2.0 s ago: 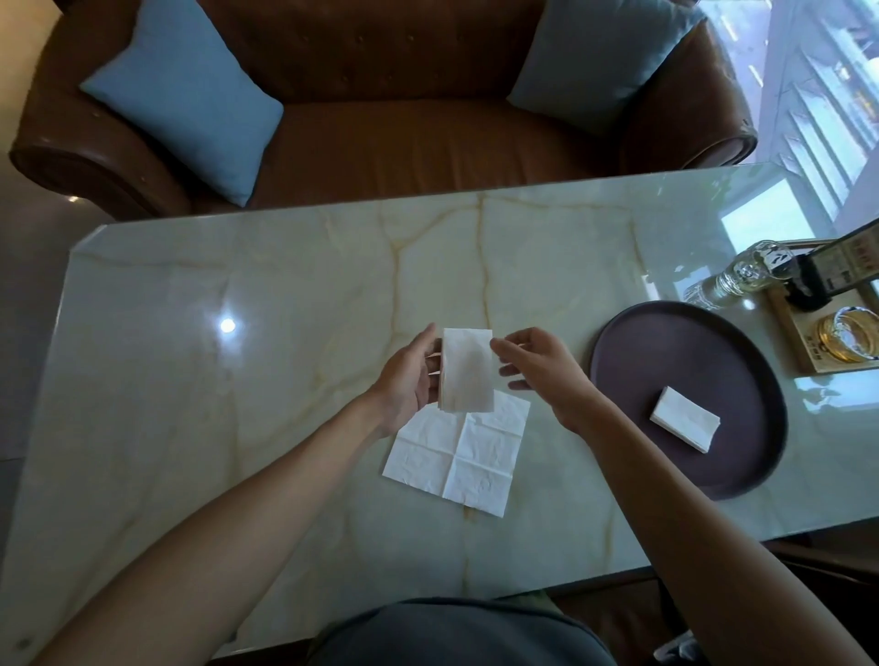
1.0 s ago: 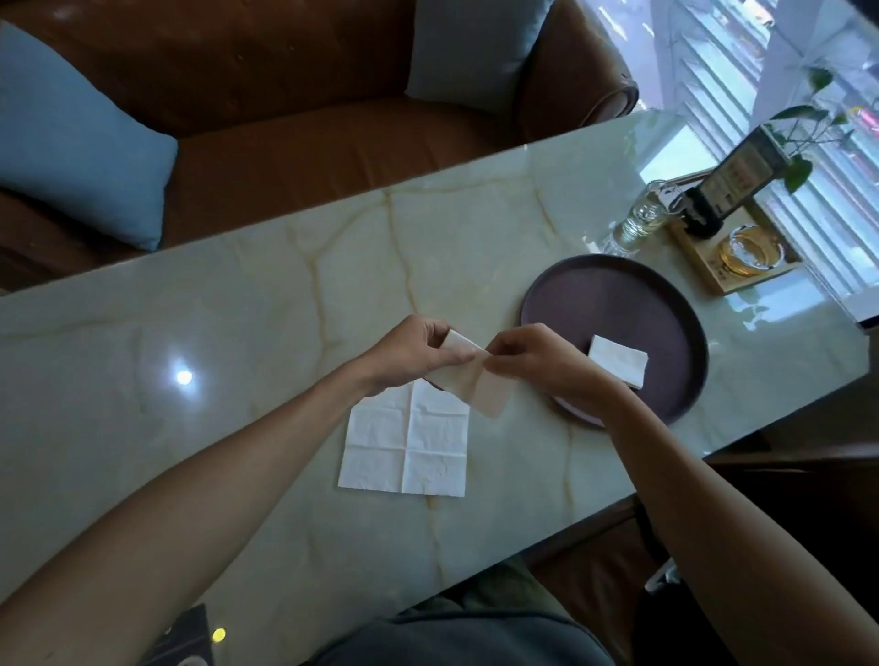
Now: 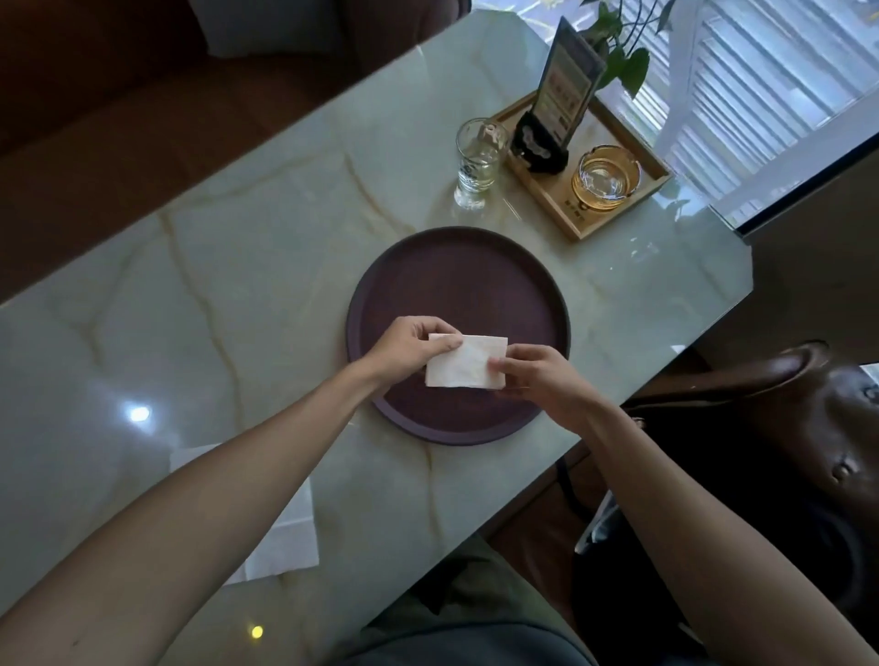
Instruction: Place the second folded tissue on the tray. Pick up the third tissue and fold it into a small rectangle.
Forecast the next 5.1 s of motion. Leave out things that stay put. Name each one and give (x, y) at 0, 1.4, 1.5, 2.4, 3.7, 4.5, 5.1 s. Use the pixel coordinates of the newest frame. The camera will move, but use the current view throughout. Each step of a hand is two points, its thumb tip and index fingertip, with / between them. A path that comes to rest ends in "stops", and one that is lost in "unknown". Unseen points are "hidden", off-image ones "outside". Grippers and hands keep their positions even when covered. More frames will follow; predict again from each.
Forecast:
white paper tissue: (279, 533) (279, 533) (279, 533) (279, 533) (236, 512) (113, 478) (118, 466)
left hand: (460, 340)/(460, 343) (435, 344)/(436, 355) (438, 343)/(435, 354) (220, 433)/(200, 425) (161, 519)/(187, 517) (4, 523)/(45, 478) outside
right hand: (490, 360)/(483, 364) (504, 360)/(502, 373) (505, 364)/(505, 374) (294, 430)/(316, 407) (201, 497)/(225, 514) (132, 525)/(156, 520) (155, 456)/(167, 458)

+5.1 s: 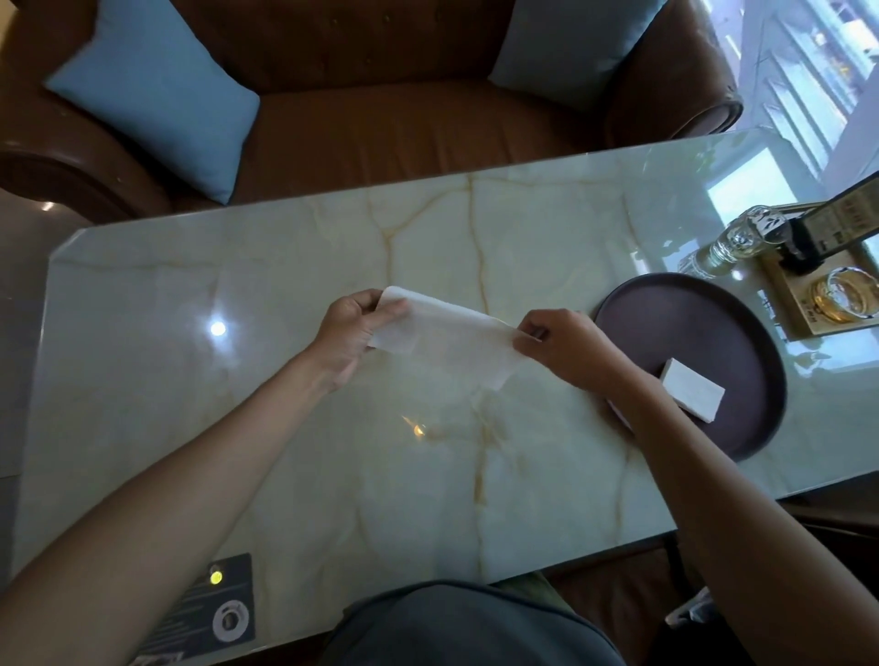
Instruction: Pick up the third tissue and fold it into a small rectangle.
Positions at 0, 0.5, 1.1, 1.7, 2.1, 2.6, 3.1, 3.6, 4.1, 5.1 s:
white paper tissue: (448, 338) (509, 330) (496, 377) (485, 370) (492, 365) (529, 353) (504, 372) (530, 377) (530, 349) (527, 344)
left hand: (406, 304)/(407, 304) (503, 354)/(504, 320) (506, 354)/(502, 357) (455, 348)/(447, 363) (425, 386)/(422, 345) (532, 351)/(514, 371) (515, 337)/(526, 347) (537, 343)/(544, 355) (519, 334)/(517, 320) (526, 346)/(525, 350)
right hand: (521, 338)/(521, 344) (532, 326)/(528, 328) (523, 344)/(523, 342) (537, 338)/(541, 349) (541, 340)/(539, 345) (558, 328)/(559, 334) (535, 372)/(532, 354) (578, 309)/(590, 304) (571, 336)/(570, 312) (542, 341)/(538, 344)

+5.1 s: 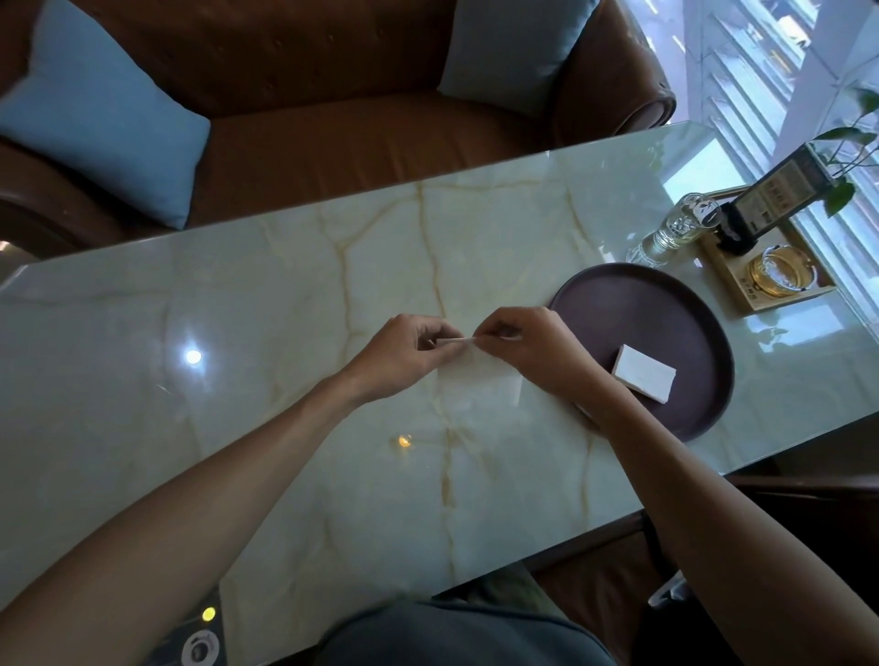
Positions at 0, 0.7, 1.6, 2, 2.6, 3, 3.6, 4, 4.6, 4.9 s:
white paper tissue: (471, 342) (462, 348) (455, 351) (457, 361) (558, 362) (641, 383) (652, 371) stops
left hand: (464, 343)/(466, 347) (434, 314)/(441, 321) (416, 341)/(437, 331) (441, 344)/(443, 325) (549, 340)/(552, 344) (628, 363)/(632, 358) (635, 350)/(637, 345) (654, 361)/(651, 328) (627, 384)/(647, 344) (634, 386)/(606, 349)
right hand: (481, 337)/(478, 341) (477, 339)/(463, 327) (501, 321)/(477, 320) (463, 340)/(458, 336) (626, 347)/(620, 350) (656, 386)/(647, 383) (673, 375)/(675, 379) (675, 371)/(699, 376) (648, 406)/(668, 359) (691, 392)/(700, 394)

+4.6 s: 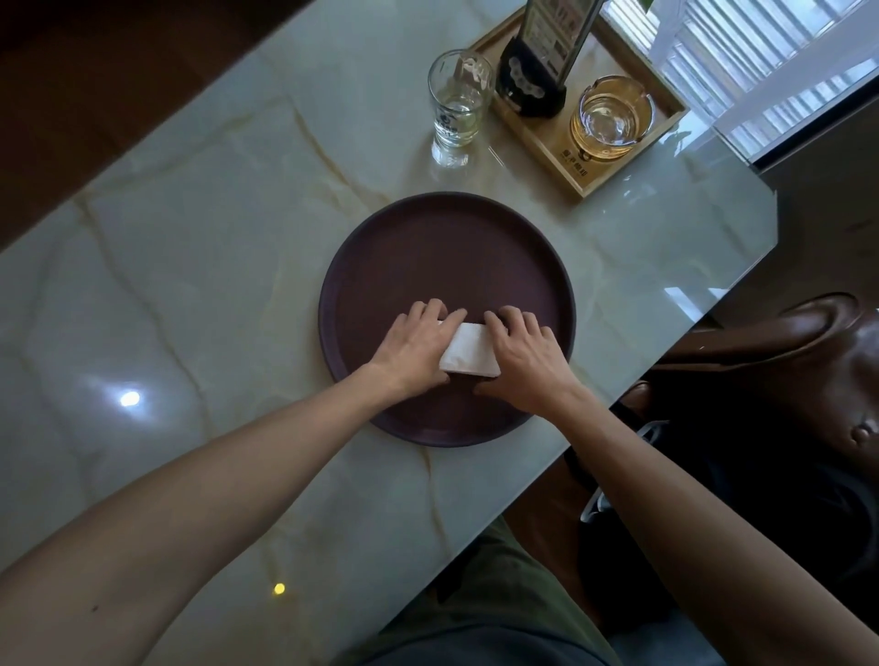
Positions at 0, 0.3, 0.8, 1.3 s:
left hand: (446, 374)/(459, 309) (448, 383)/(413, 334) (444, 370)/(434, 356) (453, 370)/(434, 360)
right hand: (478, 393)/(491, 316) (517, 362)/(526, 361) (498, 360)/(501, 368) (506, 356)/(512, 361)

